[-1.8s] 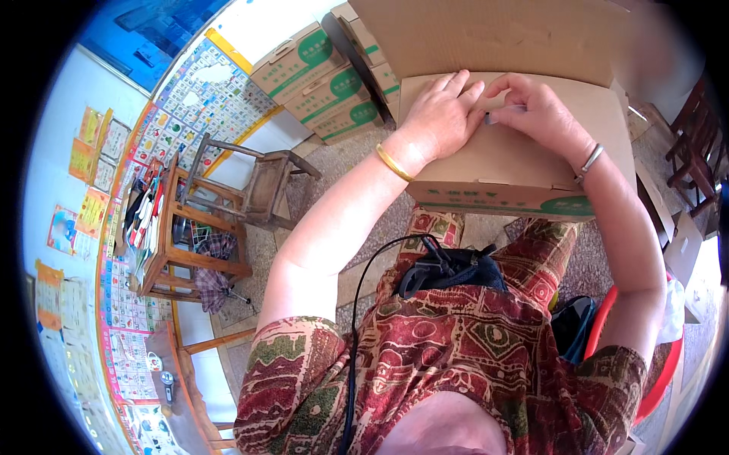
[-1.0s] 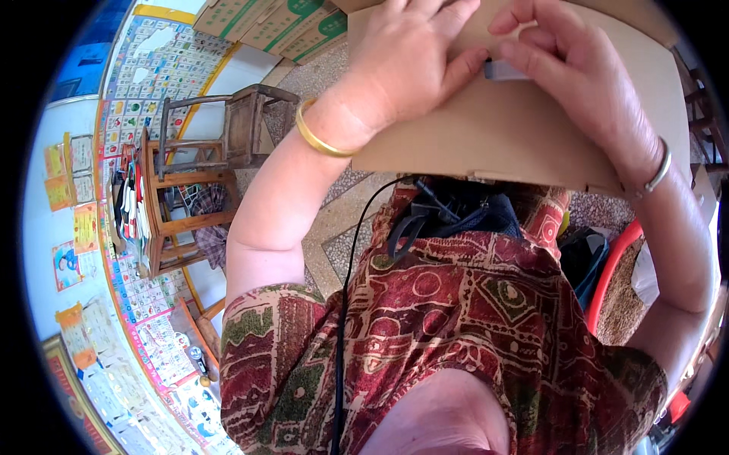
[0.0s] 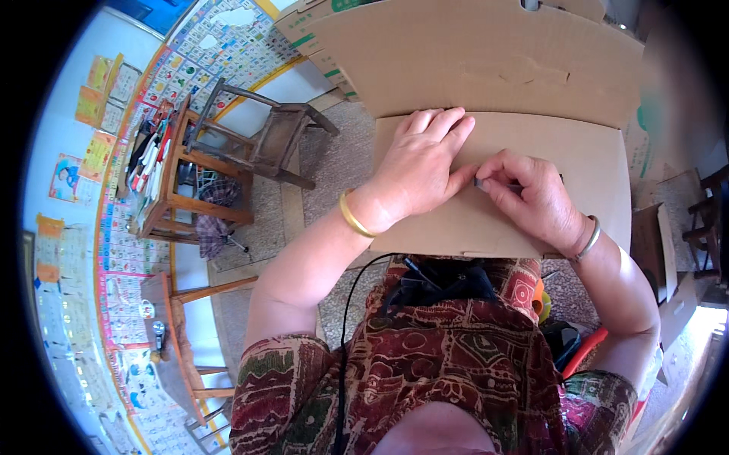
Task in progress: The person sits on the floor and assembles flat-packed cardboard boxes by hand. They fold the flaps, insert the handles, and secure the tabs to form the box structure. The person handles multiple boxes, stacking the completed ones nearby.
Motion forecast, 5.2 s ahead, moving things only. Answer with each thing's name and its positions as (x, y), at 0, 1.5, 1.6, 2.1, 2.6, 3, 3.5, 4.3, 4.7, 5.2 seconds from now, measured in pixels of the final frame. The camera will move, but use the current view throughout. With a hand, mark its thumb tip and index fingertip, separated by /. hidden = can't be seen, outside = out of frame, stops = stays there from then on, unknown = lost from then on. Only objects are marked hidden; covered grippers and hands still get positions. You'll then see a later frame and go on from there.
cardboard box with green print: (501, 165) (535, 173) (537, 171) (543, 164) (542, 171) (541, 180) (533, 189) (530, 196) (524, 190) (521, 191)
white plastic handle strap: (483, 183) (542, 175) (546, 170) (560, 165) (561, 165) (561, 169) hidden hidden hidden hidden
left hand: (467, 169)/(468, 119) (516, 151)/(517, 121) (519, 151)/(517, 118) (523, 157)/(518, 116) (522, 154)/(518, 114) (524, 159)/(510, 122) (520, 199)/(530, 166) (496, 211)/(511, 188) (507, 215)/(522, 193) (544, 223)/(558, 203)
right hand: (490, 185)/(482, 175) (571, 133)/(562, 126) (566, 129)/(559, 123) (621, 69)/(623, 34) (626, 57)/(622, 21) (624, 149)/(618, 124) (588, 238)/(582, 212) (562, 270)/(581, 222) (588, 192)/(588, 167) (594, 192)/(592, 164)

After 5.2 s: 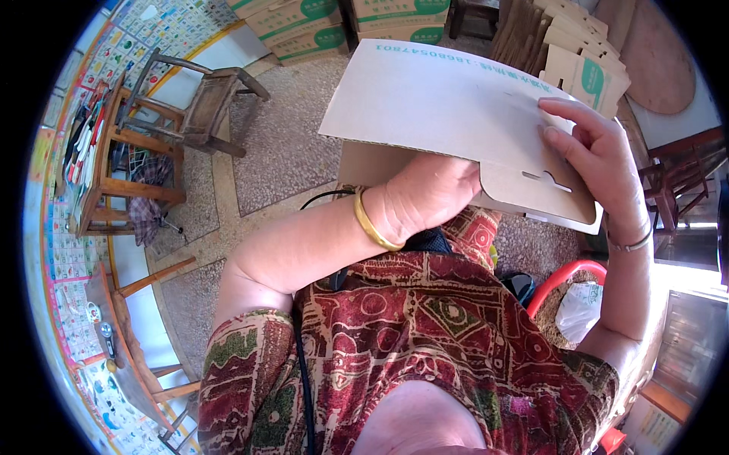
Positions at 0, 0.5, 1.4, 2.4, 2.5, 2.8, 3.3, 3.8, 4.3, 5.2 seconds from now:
cardboard box with green print: (469, 131) (467, 126) (477, 122) (485, 122) (481, 118) (483, 120) (486, 131) (485, 139) (480, 135) (489, 136)
white plastic handle strap: hidden hidden hidden (530, 128) (530, 128) (518, 119) (512, 115) (512, 170) (505, 118) (516, 117)
small cardboard cutout scrap: hidden (526, 100) (562, 78) hidden hidden hidden hidden hidden hidden hidden
left hand: (498, 162)/(511, 143) (481, 101)/(513, 97) (501, 141)/(516, 105) (484, 116)/(504, 98) (490, 149)/(511, 130) (469, 210)/(497, 166) (475, 202)/(492, 157) (457, 150)/(454, 102) (444, 162)/(435, 81) (440, 151)/(427, 69)
right hand: (550, 133)/(547, 107) (539, 133)/(542, 104) (555, 79)/(551, 80) (608, 165)/(609, 152) (576, 156)/(583, 138) (515, 127)/(517, 105) (494, 122)/(511, 109) (509, 183)/(519, 163) (505, 127)/(502, 102) (513, 191)/(523, 161)

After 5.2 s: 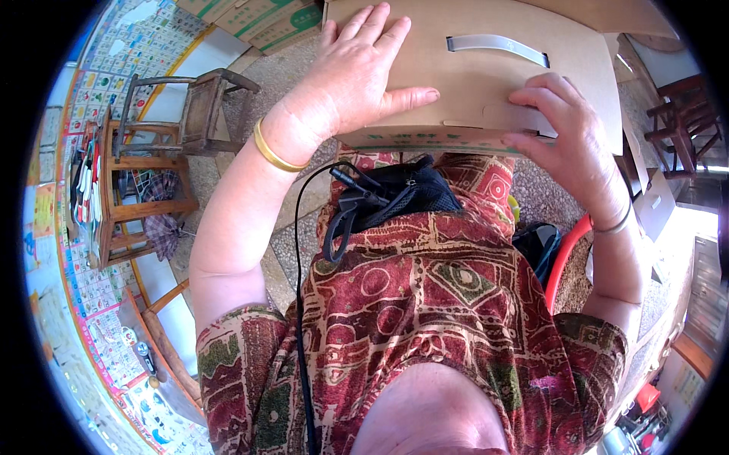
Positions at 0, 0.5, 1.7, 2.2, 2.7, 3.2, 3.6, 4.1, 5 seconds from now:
cardboard box with green print: (476, 74) (469, 76) (485, 49) (481, 67) (478, 73) (480, 66) (483, 78) (473, 80) (481, 97)
white plastic handle strap: (499, 42) (499, 42) (499, 42) hidden hidden hidden hidden hidden (501, 79)
right hand: (516, 131)/(521, 96) (516, 135)/(520, 117) (504, 148)/(512, 134) (494, 122)/(504, 107) (501, 126)/(506, 98) (525, 129)/(529, 102) (580, 136)/(573, 119) (508, 74)/(508, 67) (511, 80)/(504, 69)

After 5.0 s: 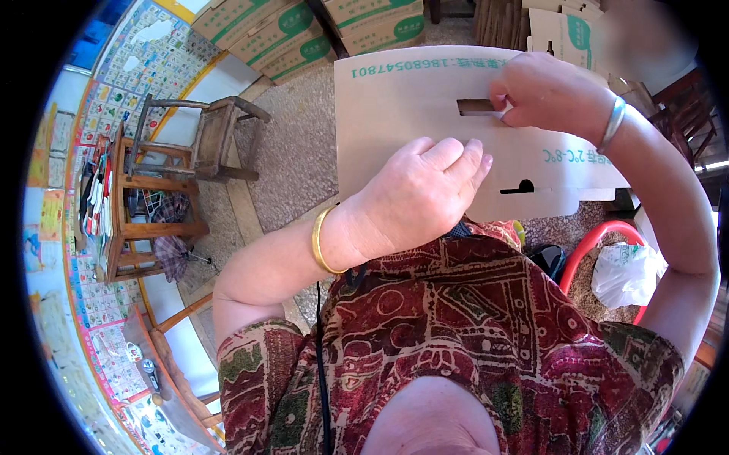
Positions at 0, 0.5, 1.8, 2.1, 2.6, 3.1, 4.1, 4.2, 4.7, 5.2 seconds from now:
cardboard box with green print: (484, 131) (487, 129) (478, 125) (481, 125) (484, 121) (483, 123) (484, 112) (483, 109) (485, 113) (481, 104)
white plastic handle strap: (501, 113) (495, 104) (475, 103) (493, 95) (509, 93) (506, 91) (509, 81) (510, 76) (488, 79) (486, 68)
left hand: (452, 190)/(480, 162) (454, 189)/(482, 163) (452, 181)/(477, 160) (451, 180)/(482, 158) (451, 176)/(483, 154) (449, 179)/(483, 151) (448, 170)/(487, 141) (455, 173)/(496, 142) (452, 179)/(502, 152) (471, 175)/(498, 148)
right hand: (510, 112)/(504, 102) (515, 119)/(523, 110) (476, 96)/(465, 79) (495, 91)/(494, 83) (487, 64)/(501, 74) (504, 69)/(517, 79) (511, 53)/(522, 64) (513, 54)/(524, 63) (488, 89)/(471, 71) (486, 85)/(482, 62)

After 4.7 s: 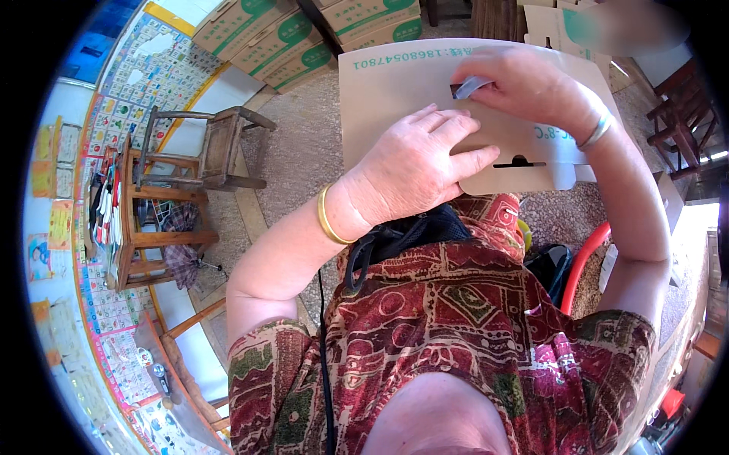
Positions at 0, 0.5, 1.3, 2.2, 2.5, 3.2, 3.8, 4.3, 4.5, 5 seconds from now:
cardboard box with green print: (478, 116) (474, 108) (457, 80) (464, 86) (465, 84) (460, 82) stops
white plastic handle strap: (476, 83) (470, 71) (441, 38) (466, 30) stops
left hand: (448, 183)/(495, 154) (467, 178)/(492, 150) (458, 123)/(472, 97) (451, 96)/(457, 77) (452, 91)/(449, 75) (445, 110)/(467, 94) (438, 121)/(467, 109) (459, 121)/(478, 103) (468, 109)/(494, 92) (462, 116)/(484, 107)
right hand: (480, 92)/(463, 75) (478, 89)/(473, 65) (461, 46)/(458, 33) (528, 112)/(533, 99) (495, 112)/(499, 99) (488, 102)/(486, 104) (497, 108)/(492, 103) (497, 109)/(487, 101) (494, 111)/(488, 104) (491, 111)/(487, 107)

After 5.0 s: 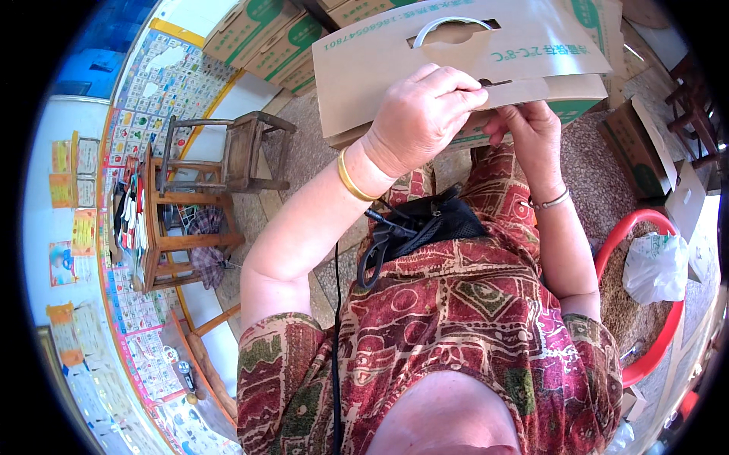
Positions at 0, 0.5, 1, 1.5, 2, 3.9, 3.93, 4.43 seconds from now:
cardboard box with green print: (461, 71) (457, 74) (454, 72) (451, 69) (450, 69) (446, 68) (447, 69) (443, 74)
left hand: (465, 109)/(485, 97) (464, 118)/(484, 110) (464, 115)/(483, 99) (468, 99)/(488, 89) (465, 99)/(485, 88) (455, 126)/(476, 112) stops
right hand: (498, 101)/(493, 97) (497, 106)/(490, 105) (495, 99)/(489, 95) (487, 91)/(481, 88) (484, 88)/(480, 78) (483, 86)/(482, 77) (483, 85)/(483, 78) (482, 80)/(486, 73)

